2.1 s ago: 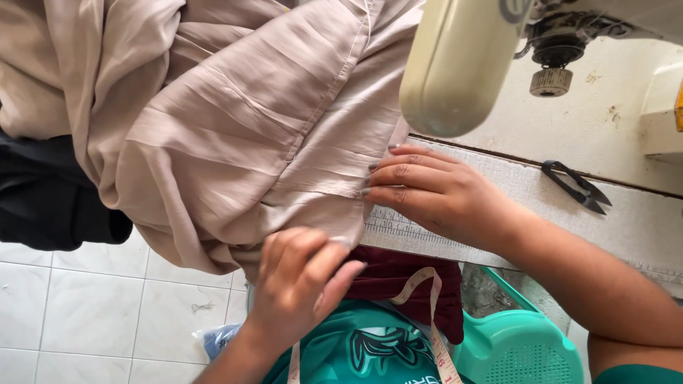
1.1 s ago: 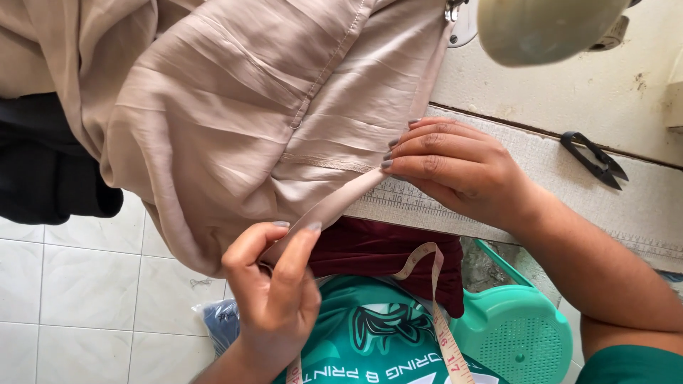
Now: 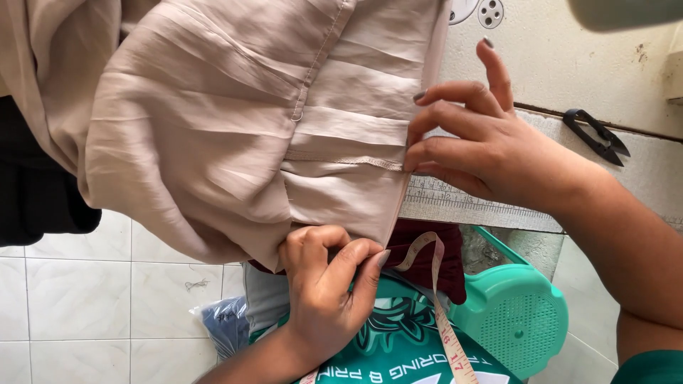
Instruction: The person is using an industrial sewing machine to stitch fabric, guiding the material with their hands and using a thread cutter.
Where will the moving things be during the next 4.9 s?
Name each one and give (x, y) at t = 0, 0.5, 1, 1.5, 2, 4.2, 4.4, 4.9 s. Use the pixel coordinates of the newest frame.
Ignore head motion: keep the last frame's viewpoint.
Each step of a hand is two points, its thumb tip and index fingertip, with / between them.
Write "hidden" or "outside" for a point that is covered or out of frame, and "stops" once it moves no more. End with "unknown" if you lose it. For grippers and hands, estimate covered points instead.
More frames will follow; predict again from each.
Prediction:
beige satin garment: (251, 117) (257, 111) (255, 107) (248, 89) (355, 96) outside outside outside
left hand: (381, 252)/(376, 248) (378, 248)/(377, 246) (389, 258)/(391, 253) (402, 177)/(416, 153) (419, 68)/(453, 64) (414, 128)/(428, 71) (426, 129)/(434, 72) (379, 81)/(406, 32)
right hand: (416, 167)/(412, 164) (400, 161)/(414, 150) (407, 184)/(407, 179) (422, 197)/(413, 182) (434, 206)/(418, 177) (402, 174)/(430, 114) (403, 176)/(433, 114) (403, 173)/(436, 100)

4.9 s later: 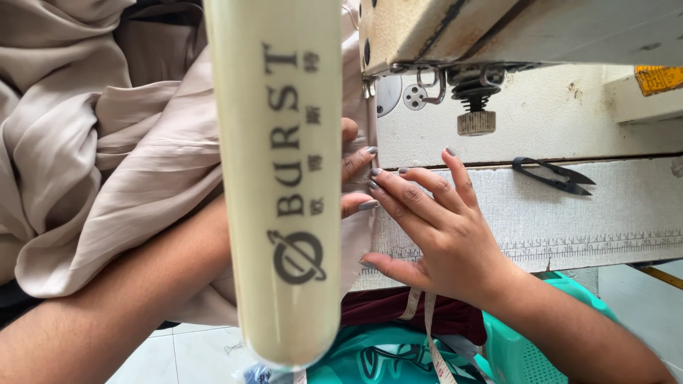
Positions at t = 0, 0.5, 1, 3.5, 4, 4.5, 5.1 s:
beige satin garment: (171, 160) (177, 134) (174, 121) hidden (163, 214) (165, 209) (186, 230)
left hand: (332, 168)/(342, 130) (287, 101)/(343, 102) (293, 83)/(337, 79) unknown
right hand: (360, 255)/(373, 189) (369, 236)/(369, 168) (361, 221)/(364, 143) (593, 214)/(601, 176) (396, 157)/(391, 136) (399, 133)/(395, 121) (398, 139)/(406, 138)

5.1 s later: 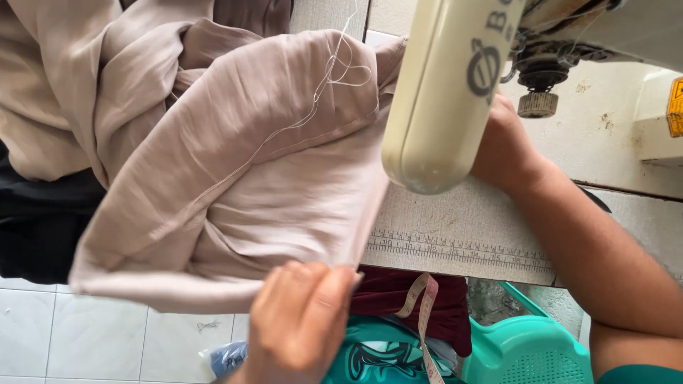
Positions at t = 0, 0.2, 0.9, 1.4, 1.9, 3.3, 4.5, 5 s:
beige satin garment: (224, 155) (241, 156) (244, 171) (247, 162) (259, 164) (258, 120) (245, 56) (235, 50)
left hand: (350, 278)/(345, 268) (382, 294)/(373, 278) (350, 275)/(339, 265) (366, 284)/(362, 280) (375, 276)/(373, 276) (413, 209)/(403, 174) (350, 65)/(382, 36) (371, 53)/(387, 15)
right hand: (432, 124)/(441, 123) (439, 137)/(449, 139) (403, 192)/(390, 184) (406, 198)/(395, 190) (416, 197)/(404, 191) (422, 217)/(410, 205) (410, 180)/(406, 169) (411, 159)/(407, 145)

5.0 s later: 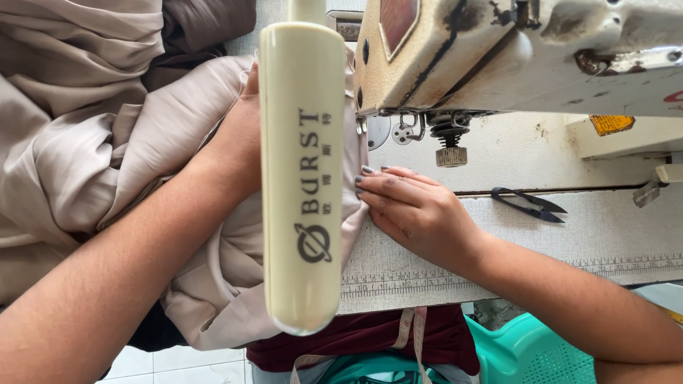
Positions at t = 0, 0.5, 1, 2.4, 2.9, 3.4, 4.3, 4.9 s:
beige satin garment: (181, 144) (175, 138) (172, 146) (200, 186) (194, 196) (188, 210) (207, 240) (195, 258)
left hand: (315, 112)/(321, 78) (280, 59)/(312, 37) (220, 197)/(229, 177) (313, 122)/(303, 130) unknown
right hand: (367, 210)/(360, 198) (366, 182)/(360, 179) (364, 181)/(356, 170) unknown

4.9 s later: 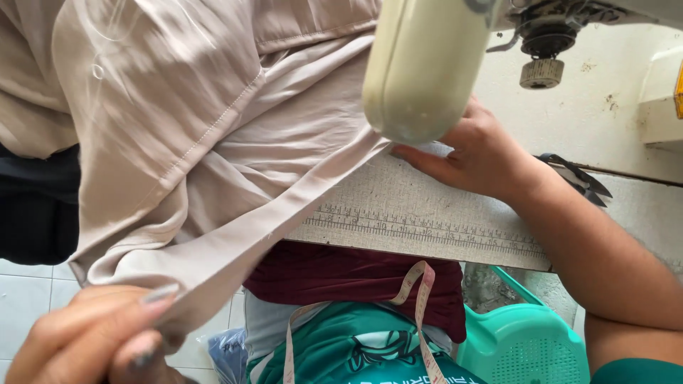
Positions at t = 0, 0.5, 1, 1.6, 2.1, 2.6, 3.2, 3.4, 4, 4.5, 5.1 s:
beige satin garment: (213, 139) (217, 118) (219, 110) (219, 125) (229, 140) (236, 140) (237, 142) (236, 140) (232, 139) (213, 111) (190, 72)
left hand: (134, 324)/(166, 286) (271, 193)/(280, 174) (307, 163)/(301, 154) (362, 238)/(349, 226) (383, 248)/(373, 244) (386, 250)/(372, 245) (393, 243)/(379, 238) (396, 238)/(384, 240) (400, 239)/(396, 239) (410, 156)/(408, 124) (434, 146)/(415, 105)
right hand: (399, 147)/(401, 133) (418, 120)/(414, 96) (424, 134)/(432, 138) (419, 151)/(431, 151) (449, 78)/(430, 88) (462, 78)/(428, 95) (470, 123)/(460, 125) (462, 150)/(460, 148) (428, 201)/(445, 204) (418, 193)/(405, 184) (417, 178)/(411, 173)

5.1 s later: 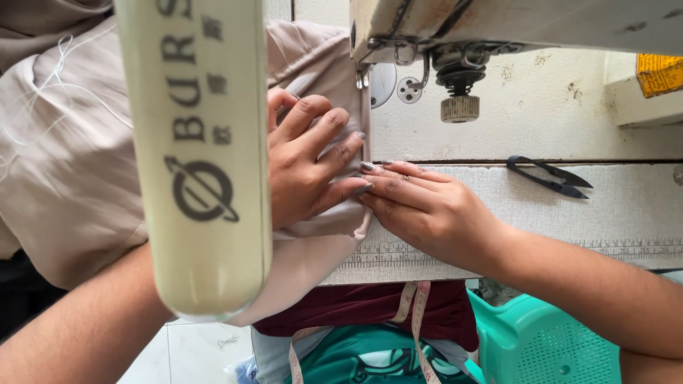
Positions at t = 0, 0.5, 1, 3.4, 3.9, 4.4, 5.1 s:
beige satin garment: (117, 160) (130, 132) (139, 118) (149, 151) (192, 183) (175, 166) (146, 137)
left hand: (375, 181)/(354, 140) (367, 147)/(349, 109) (348, 119)/(329, 107) (344, 122)/(326, 101) (248, 129)/(183, 50) unknown
right hand: (373, 208)/(366, 203) (370, 183)/(353, 172) (368, 159)/(355, 146) unknown

